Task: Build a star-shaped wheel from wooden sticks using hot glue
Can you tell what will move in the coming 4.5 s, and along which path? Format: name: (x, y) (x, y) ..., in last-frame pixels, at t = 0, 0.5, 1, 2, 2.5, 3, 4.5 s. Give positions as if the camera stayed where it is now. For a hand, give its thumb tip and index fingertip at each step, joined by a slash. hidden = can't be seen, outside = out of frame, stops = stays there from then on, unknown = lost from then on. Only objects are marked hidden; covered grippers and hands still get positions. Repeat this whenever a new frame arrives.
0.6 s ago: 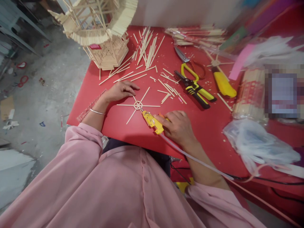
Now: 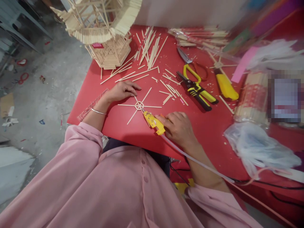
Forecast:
left hand: (136, 96)/(137, 96) (136, 95)/(137, 96) (136, 95)/(137, 96) (135, 95)/(137, 96) (136, 95)/(137, 96) (141, 100)/(137, 101) (136, 96)/(136, 98)

